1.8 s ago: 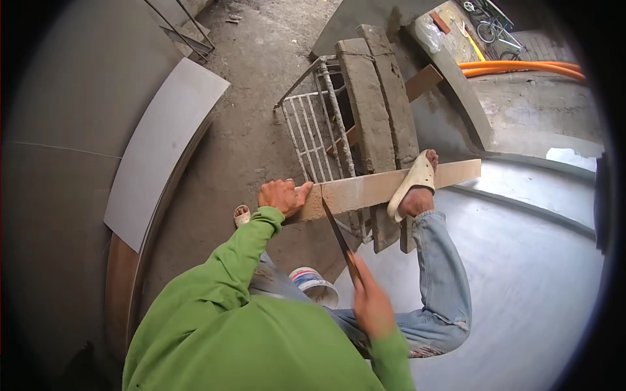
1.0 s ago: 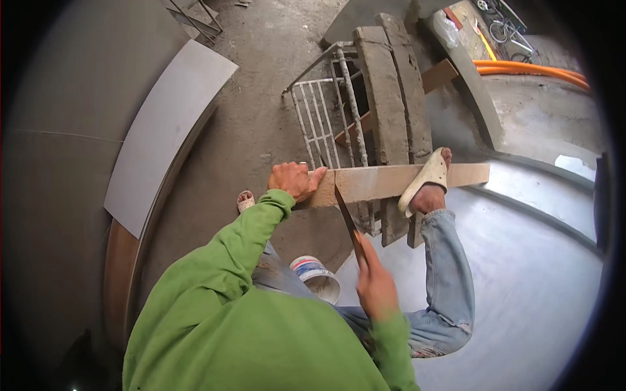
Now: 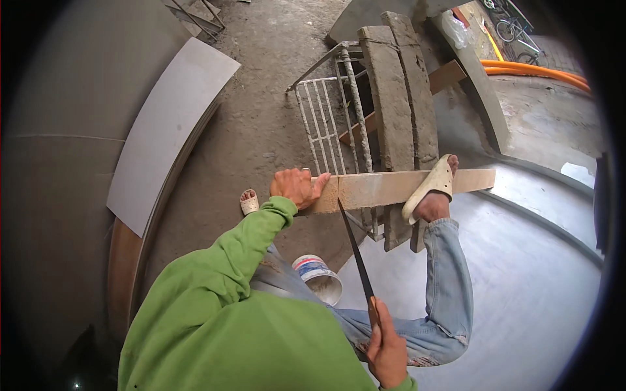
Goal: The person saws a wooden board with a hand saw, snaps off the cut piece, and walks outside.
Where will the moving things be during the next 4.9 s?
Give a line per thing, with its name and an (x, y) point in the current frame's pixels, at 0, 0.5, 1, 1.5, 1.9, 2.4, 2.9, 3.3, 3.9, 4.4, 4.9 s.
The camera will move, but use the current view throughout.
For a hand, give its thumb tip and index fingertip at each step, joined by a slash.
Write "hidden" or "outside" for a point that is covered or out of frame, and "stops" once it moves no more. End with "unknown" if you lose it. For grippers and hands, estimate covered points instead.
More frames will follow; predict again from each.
hand saw with orange handle: (360, 264) (347, 194) (346, 206) (349, 220) (344, 196) (349, 229) (341, 208) (362, 269) (345, 193) (344, 200) (363, 270)
right hand: (376, 320)/(376, 294) (360, 222)/(360, 199) (351, 250)/(358, 225) (365, 258)/(364, 237) (346, 223)/(348, 204) (361, 268)/(362, 246) (346, 241)/(356, 218) (379, 322)/(380, 297) (349, 213)/(348, 193) (346, 237)/(354, 215) (379, 325)/(381, 300)

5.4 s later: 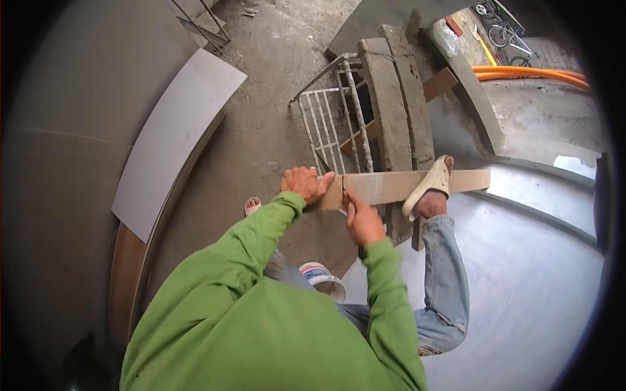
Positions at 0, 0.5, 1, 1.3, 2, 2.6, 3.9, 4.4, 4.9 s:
hand saw with orange handle: (345, 195) (350, 215) (362, 245) (348, 205) (347, 219) (360, 253) (357, 243) (354, 226) (343, 212)
left hand: (332, 176)/(310, 180) (334, 176)/(311, 183) (330, 177)/(306, 184) (334, 175)/(311, 180) (330, 177)/(306, 182) (327, 177)/(304, 182) (324, 178)/(298, 182) (321, 191)/(299, 197) (309, 180)/(285, 187)
right hand: (350, 209)/(348, 190) (360, 252)/(363, 230) (382, 285)/(380, 266) (354, 227)/(354, 209) (362, 259)/(363, 234) (376, 297)/(380, 271) (361, 288)/(365, 261) (354, 268)/(359, 243) (341, 246)/(342, 223)

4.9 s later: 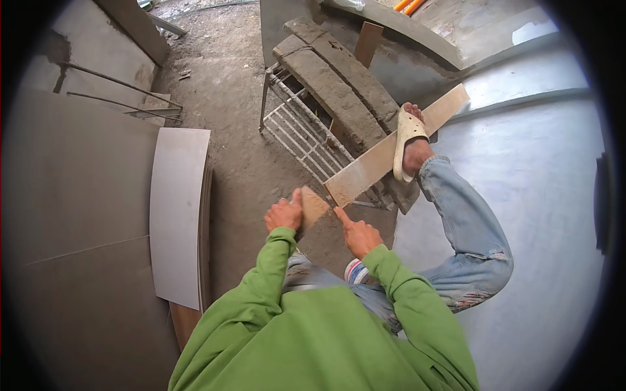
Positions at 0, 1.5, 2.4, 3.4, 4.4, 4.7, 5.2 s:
hand saw with orange handle: (333, 203) (560, 343) hidden (402, 155) stops
long wooden board: (389, 153) (404, 140) (345, 141) (351, 124) (345, 117) (347, 117) (337, 106)
short wooden offcut: (311, 208) (303, 183) (231, 183) (230, 151) outside (250, 14) (250, 14)
left hand: (298, 191)/(284, 207) (311, 158)/(311, 174) (223, 163)/(220, 179) (223, 136)/(219, 154) (225, 145)/(227, 149) (222, 142)/(218, 150) (205, 120)/(205, 131)
right hand: (352, 233)/(344, 213) (510, 360)/(523, 349) (394, 161)/(411, 156) (276, 147)/(281, 142) outside (287, 114)/(284, 122) (344, 132)/(334, 139)

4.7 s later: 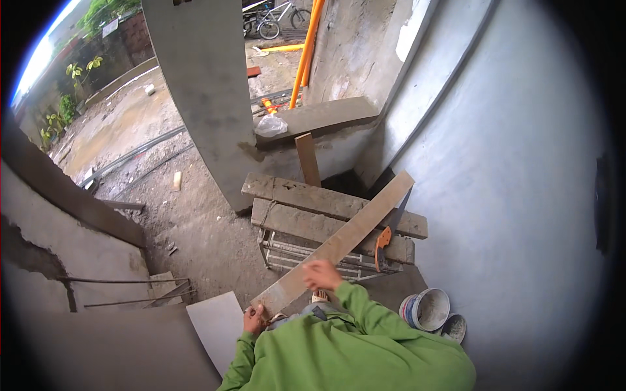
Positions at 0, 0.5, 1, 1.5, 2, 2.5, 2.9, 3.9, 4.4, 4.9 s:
long wooden board: (340, 243) (327, 245) (305, 232) (259, 224) (260, 199) (283, 221) (272, 231) hidden hidden hidden
left hand: (261, 305)/(260, 310) (241, 299)/(244, 305) (214, 291)/(220, 296) (169, 249)/(183, 249) (192, 317)/(207, 323) (170, 260)/(177, 271) (151, 215)/(154, 226) (135, 209)/(142, 216) (120, 153)/(122, 156) (117, 136)/(119, 136)
right hand: (301, 267)/(300, 271) (340, 245)/(335, 253) (312, 234)/(307, 239) (287, 221)/(282, 223) (277, 201)/(273, 202) (301, 219)/(296, 226) (292, 222)/(287, 226) (186, 185)/(189, 191) (172, 127)/(174, 130) (170, 143)/(172, 145)

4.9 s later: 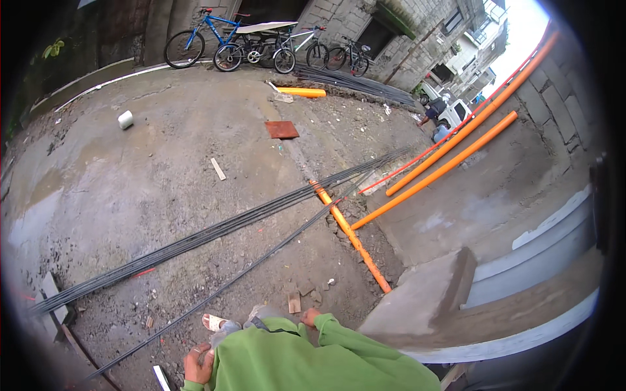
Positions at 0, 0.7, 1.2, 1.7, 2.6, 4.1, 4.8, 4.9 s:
left hand: (211, 355)/(210, 350) (156, 367)/(161, 368) (207, 338)/(215, 345) (198, 309)/(206, 312) (195, 301)/(206, 303) (115, 272)/(121, 282) (65, 244)/(72, 248) (65, 244)/(72, 248)
right hand: (296, 316)/(302, 318) (208, 258)/(214, 258) (144, 239)/(148, 238) (127, 244)/(129, 243) (135, 239)/(137, 238) (141, 202)/(145, 201) (59, 232)/(62, 232) (59, 234)/(62, 234)

